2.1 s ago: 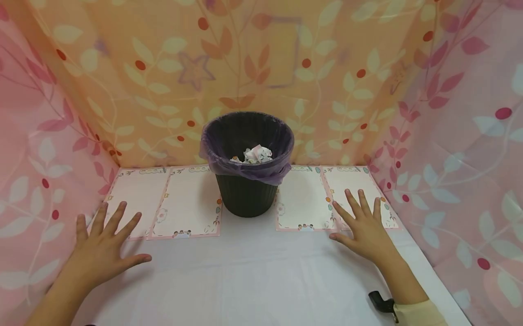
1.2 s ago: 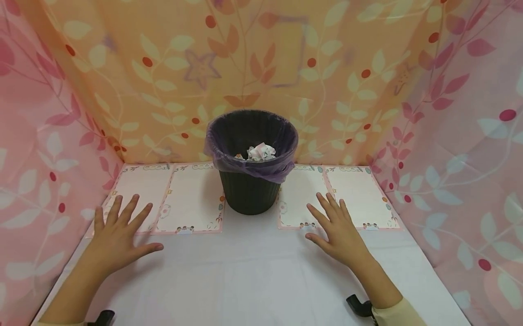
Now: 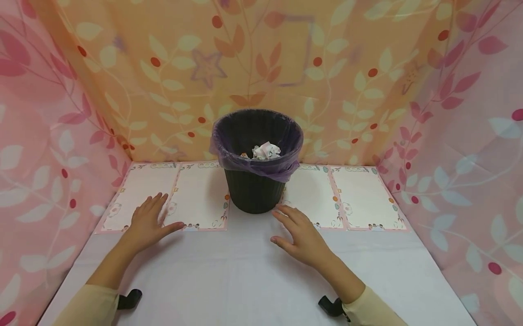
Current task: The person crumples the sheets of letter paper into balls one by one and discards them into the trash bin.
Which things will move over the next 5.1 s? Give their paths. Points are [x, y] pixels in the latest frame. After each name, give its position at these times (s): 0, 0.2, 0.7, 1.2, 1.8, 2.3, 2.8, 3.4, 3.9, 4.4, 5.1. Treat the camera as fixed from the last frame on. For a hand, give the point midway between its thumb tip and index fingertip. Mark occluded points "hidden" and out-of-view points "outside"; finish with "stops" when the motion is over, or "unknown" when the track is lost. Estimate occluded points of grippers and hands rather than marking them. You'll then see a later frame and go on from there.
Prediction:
pink-bordered letter paper sheet: [200, 194] [200, 194] [200, 194] [200, 194] [193, 203] [185, 210] [181, 215] [175, 224] stops
left hand: [172, 211] [174, 211] [176, 216] [177, 220] [168, 228] [157, 241] [154, 246] [144, 256] stops
right hand: [271, 227] [260, 228] [240, 231] [229, 230] [218, 225] [204, 218] [197, 206] [192, 197] [194, 197] [193, 201] [202, 190]

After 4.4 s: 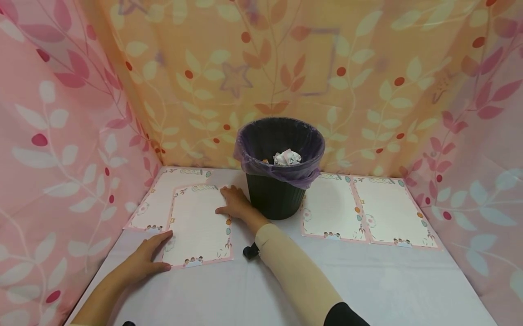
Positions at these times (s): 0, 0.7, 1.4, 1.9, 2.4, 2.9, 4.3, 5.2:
pink-bordered letter paper sheet: [199, 223] [199, 222] [197, 220] [187, 218] [188, 211] [212, 207] [270, 209] [276, 208]
left hand: [169, 252] [170, 251] [168, 250] [151, 223] [155, 216] [172, 211] [239, 206] [259, 217]
right hand: [215, 203] [224, 192] [219, 206] [211, 204] [219, 204] [251, 206] [303, 205] [291, 209]

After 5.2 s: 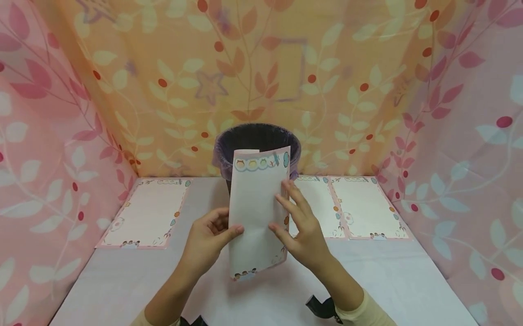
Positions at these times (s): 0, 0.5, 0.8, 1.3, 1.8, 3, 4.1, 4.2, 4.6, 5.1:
pink-bordered letter paper sheet: [257, 212] [254, 221] [255, 222] [252, 232] [262, 240] [252, 216] [264, 228] [265, 229] [257, 229] [258, 238]
left hand: [240, 222] [248, 231] [248, 231] [247, 229] [237, 214] [237, 217] [248, 221] [256, 226] [255, 229] [255, 239]
right hand: [272, 211] [266, 221] [266, 219] [262, 225] [270, 225] [271, 220] [266, 230] [265, 232] [262, 234] [259, 234]

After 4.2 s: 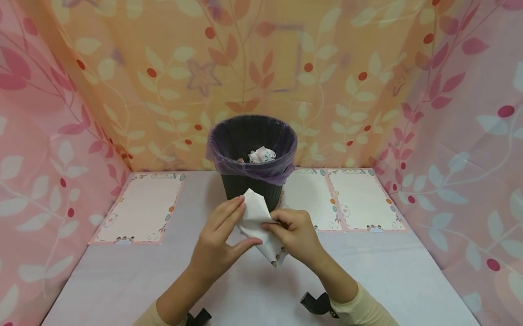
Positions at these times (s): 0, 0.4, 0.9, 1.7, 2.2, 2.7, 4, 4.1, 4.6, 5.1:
pink-bordered letter paper sheet: [260, 225] [252, 225] [253, 234] [263, 227] [259, 230] [256, 232] [245, 219] [246, 220] [247, 220] [247, 226]
left hand: [251, 223] [250, 226] [250, 236] [256, 230] [252, 231] [245, 229] [242, 221] [243, 222] [247, 224] [245, 226]
right hand: [260, 229] [257, 231] [254, 231] [269, 219] [263, 223] [258, 235] [251, 231] [252, 231] stops

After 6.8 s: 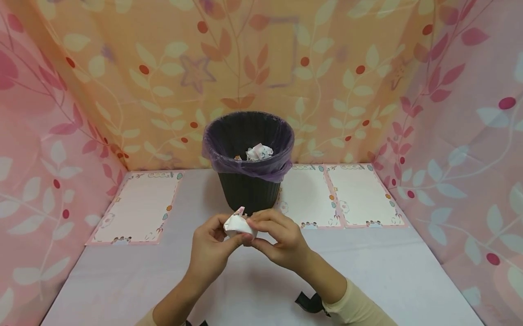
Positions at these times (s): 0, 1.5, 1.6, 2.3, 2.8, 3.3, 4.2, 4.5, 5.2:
pink-bordered letter paper sheet: [239, 225] [247, 219] [247, 218] [244, 221] [246, 215] [243, 219] [247, 217] [250, 220] [252, 215]
left hand: [245, 231] [248, 224] [246, 223] [244, 227] [242, 218] stops
right hand: [244, 234] [250, 223] [251, 224] [246, 228] [251, 221] [247, 221] [251, 218] [251, 222] [254, 218]

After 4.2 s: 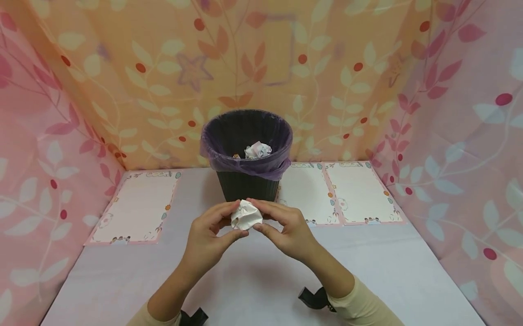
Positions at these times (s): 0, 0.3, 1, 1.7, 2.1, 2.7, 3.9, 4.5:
pink-bordered letter paper sheet: [246, 216] [249, 218] [251, 214] [252, 212] [253, 211] [254, 209] [281, 166] [274, 82]
left hand: [243, 220] [243, 224] [242, 221] [223, 199] [209, 166] [210, 141] stops
right hand: [250, 217] [250, 221] [253, 217] [255, 215] [256, 215] [259, 213] [287, 169] [280, 84]

